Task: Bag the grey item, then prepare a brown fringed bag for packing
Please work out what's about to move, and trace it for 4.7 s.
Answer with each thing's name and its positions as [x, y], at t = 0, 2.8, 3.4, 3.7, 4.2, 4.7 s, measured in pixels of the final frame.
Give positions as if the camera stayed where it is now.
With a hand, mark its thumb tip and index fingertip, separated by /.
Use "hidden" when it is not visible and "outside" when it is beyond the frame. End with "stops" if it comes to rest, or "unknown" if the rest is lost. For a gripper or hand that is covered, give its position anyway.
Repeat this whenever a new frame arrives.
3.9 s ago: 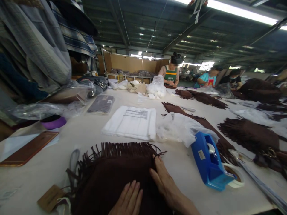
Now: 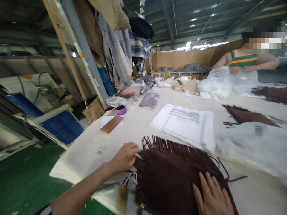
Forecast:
brown fringed bag: [179, 179] [184, 174] [183, 184] [182, 174] [185, 154] [185, 163]
left hand: [130, 157]/[137, 155] [180, 178]/[169, 155] [187, 181]/[190, 165] [154, 148]/[153, 153] [167, 141]/[171, 150] [181, 168]/[189, 167]

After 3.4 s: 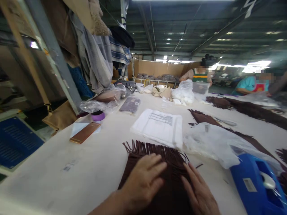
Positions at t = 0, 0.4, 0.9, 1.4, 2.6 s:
brown fringed bag: [158, 182] [157, 172] [160, 151] [161, 156] [155, 196]
left hand: [159, 177]/[162, 163] [133, 153]/[132, 158] [145, 145]/[149, 152] [156, 167]/[163, 166] [130, 210]/[155, 210]
right hand: [184, 178]/[183, 165] [194, 166]/[194, 173] [178, 152]/[170, 159] [171, 182]/[163, 175] [168, 199]/[168, 181]

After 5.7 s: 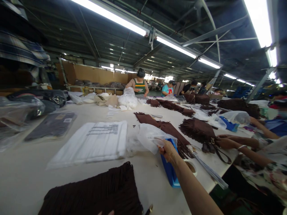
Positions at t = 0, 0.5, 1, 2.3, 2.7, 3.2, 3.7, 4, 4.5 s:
small clear plastic sleeve: [155, 141] [163, 160] [160, 148] [132, 205] outside [97, 198] [84, 205] [81, 207] [81, 207]
right hand: [157, 136]/[156, 140] [162, 159]/[156, 147] [160, 155]/[151, 139] unknown

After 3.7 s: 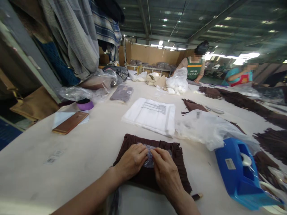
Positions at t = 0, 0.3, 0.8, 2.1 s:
left hand: [147, 156]/[150, 154] [120, 158]/[124, 154] [99, 204]/[97, 200] [97, 195]/[96, 194]
right hand: [160, 160]/[152, 151] [153, 161]/[151, 151] stops

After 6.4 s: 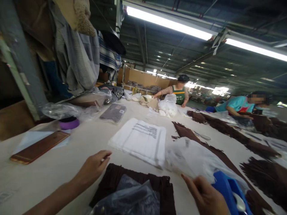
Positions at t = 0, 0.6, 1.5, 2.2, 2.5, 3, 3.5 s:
translucent printed packing bag: [140, 139] [140, 139] [141, 138] [142, 139] [138, 141] [140, 138] [140, 145]
left hand: [108, 158]/[111, 156] [129, 158]/[130, 150] [141, 145]/[139, 147] [127, 136]/[130, 139] [110, 137]/[112, 140] [112, 145]/[110, 143] [117, 157]/[116, 160]
right hand: [174, 172]/[181, 186] [147, 155]/[146, 149] [147, 145]/[151, 146] [154, 147]/[152, 150] [165, 157]/[161, 154] [169, 160]/[172, 161] [171, 171]/[172, 180]

